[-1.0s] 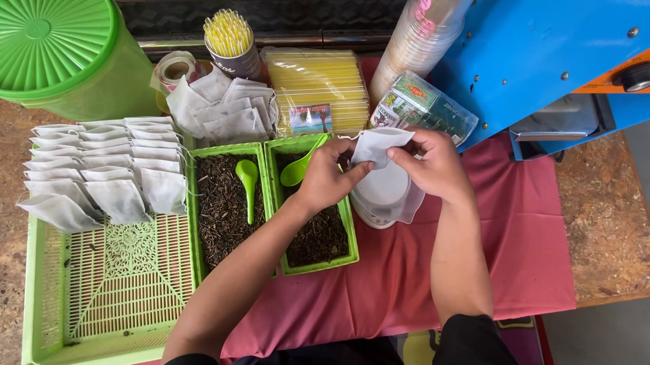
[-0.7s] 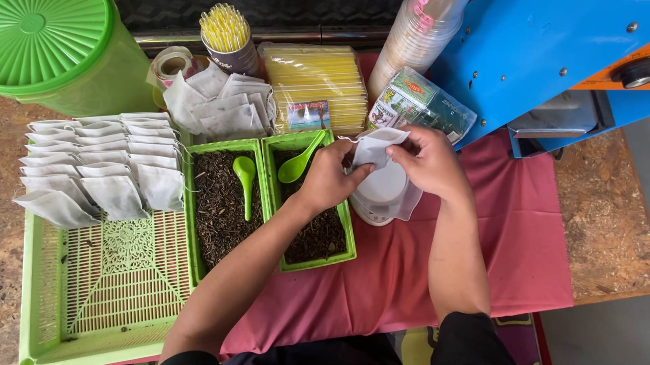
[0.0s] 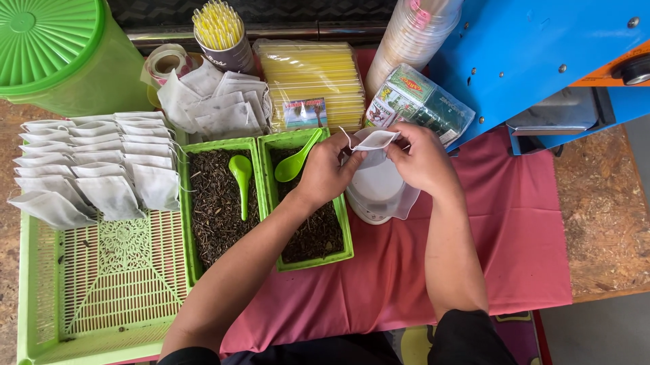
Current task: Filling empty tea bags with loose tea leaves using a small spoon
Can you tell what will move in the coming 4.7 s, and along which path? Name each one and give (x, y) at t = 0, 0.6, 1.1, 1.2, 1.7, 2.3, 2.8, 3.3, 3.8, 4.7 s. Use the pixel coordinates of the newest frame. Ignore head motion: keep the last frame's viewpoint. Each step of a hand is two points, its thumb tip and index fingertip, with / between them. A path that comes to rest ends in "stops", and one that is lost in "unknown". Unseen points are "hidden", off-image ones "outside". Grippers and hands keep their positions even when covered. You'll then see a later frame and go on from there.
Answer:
white empty tea bag: (373, 148) (367, 147) (356, 137) (359, 137) (359, 137) (359, 137) (359, 137) (359, 137) (353, 128) (362, 139)
left hand: (363, 152)/(359, 150) (363, 152)/(359, 142) (347, 146)/(333, 110) (340, 158)/(323, 118) (260, 156)/(273, 167) (266, 151)/(268, 170) (266, 156)/(271, 175) (265, 156)/(269, 173) (326, 161)/(330, 156) (347, 146)/(354, 137)
right hand: (388, 144)/(381, 137) (378, 145)/(375, 137) (363, 149)/(364, 120) (337, 169)/(330, 128) (267, 190)/(257, 161) (268, 184)/(271, 183) (272, 184)/(274, 186) (270, 182)/(272, 186) (340, 139)/(341, 135) (368, 133)/(367, 135)

